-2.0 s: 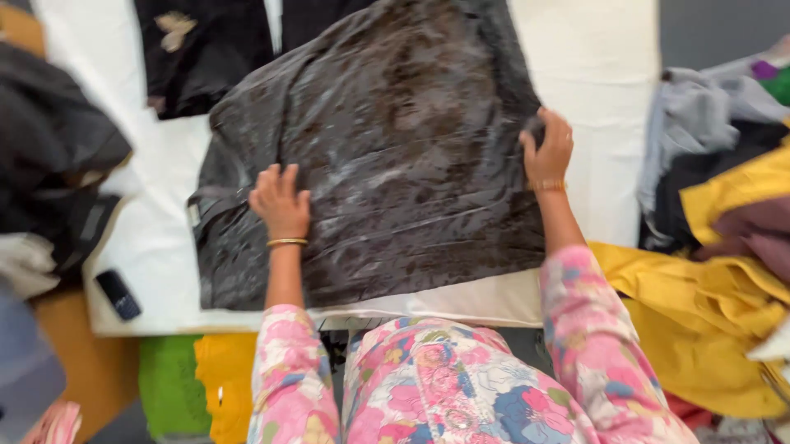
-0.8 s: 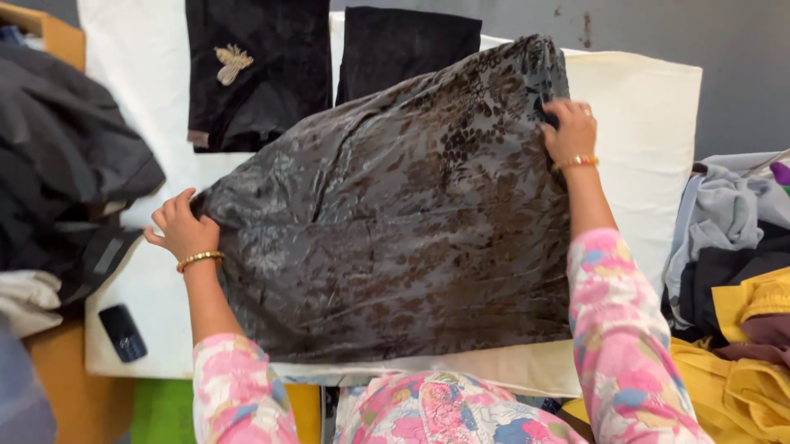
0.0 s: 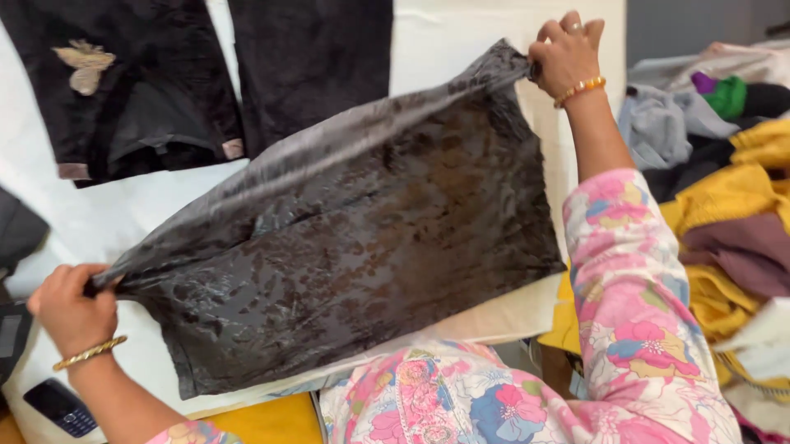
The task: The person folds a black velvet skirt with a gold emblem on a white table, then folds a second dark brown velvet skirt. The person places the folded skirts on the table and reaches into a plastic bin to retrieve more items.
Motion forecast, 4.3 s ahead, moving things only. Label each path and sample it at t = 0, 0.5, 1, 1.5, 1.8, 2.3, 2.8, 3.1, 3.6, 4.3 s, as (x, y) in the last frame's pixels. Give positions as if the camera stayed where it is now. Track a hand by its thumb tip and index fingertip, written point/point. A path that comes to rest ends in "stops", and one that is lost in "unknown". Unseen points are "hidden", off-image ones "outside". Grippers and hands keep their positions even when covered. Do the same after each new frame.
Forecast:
dark brown floral velvet skirt: (352, 234) (379, 279) (373, 285) (395, 282) (368, 270) (370, 266) (375, 276) (370, 279) (412, 291) (414, 279)
left hand: (110, 288)/(106, 288) (158, 372)/(168, 368) (164, 390)/(174, 388) (333, 355)/(341, 332) (296, 366)/(298, 362) (173, 360)/(184, 362) (165, 367)/(175, 354) (157, 378)/(162, 364) (337, 348)/(332, 318) (334, 353)/(312, 330)
right hand: (539, 64)/(537, 68) (579, 261)/(573, 260) (567, 294)/(561, 294) (509, 327)/(493, 312) (515, 308)/(508, 310) (526, 258)/(546, 249) (548, 272)/(552, 273) (540, 281)/(552, 273) (467, 311)/(468, 302) (322, 305)/(331, 267)

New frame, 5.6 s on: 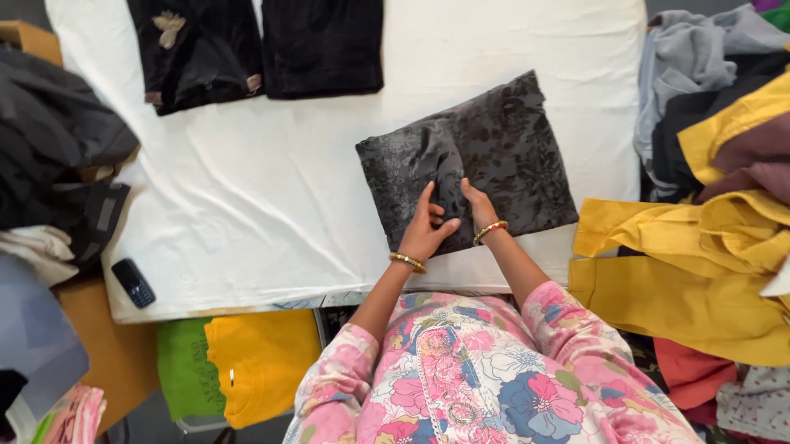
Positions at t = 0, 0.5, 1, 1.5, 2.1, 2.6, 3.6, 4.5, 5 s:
dark brown floral velvet skirt: (469, 166) (497, 165) (525, 162) (534, 164) (447, 175) (435, 177) (486, 143) (514, 142) (525, 147)
left hand: (456, 223)/(428, 184) (454, 214)/(449, 188) (527, 117)/(529, 99) (474, 186)/(461, 142) (312, 240)/(295, 225) (316, 247)/(289, 225) (505, 176)/(465, 137) (555, 171)/(562, 150) (539, 96)/(538, 85)
right hand: (462, 182)/(447, 184) (513, 187)/(518, 175) (531, 192)/(548, 171) (489, 229)/(498, 196) (574, 202)/(596, 190) (572, 182)/(583, 181) (553, 175)/(557, 167) (576, 173)/(564, 159) (573, 170)/(588, 152)

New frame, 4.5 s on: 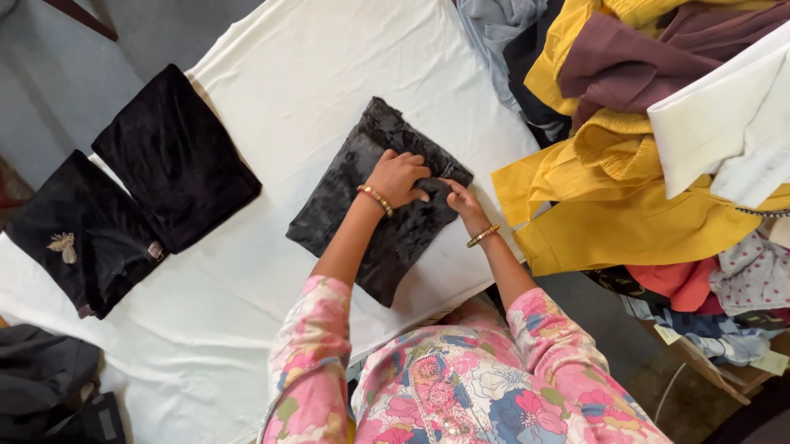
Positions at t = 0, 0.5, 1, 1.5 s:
dark brown floral velvet skirt: (377, 200) (389, 198) (391, 201) (395, 208)
left hand: (423, 205)/(422, 181) (375, 149)/(372, 139) (390, 122)/(383, 101) (353, 263)/(334, 263)
right hand: (446, 194)/(435, 183) (440, 194)/(445, 171) (453, 177)/(460, 155) (416, 159)/(419, 114)

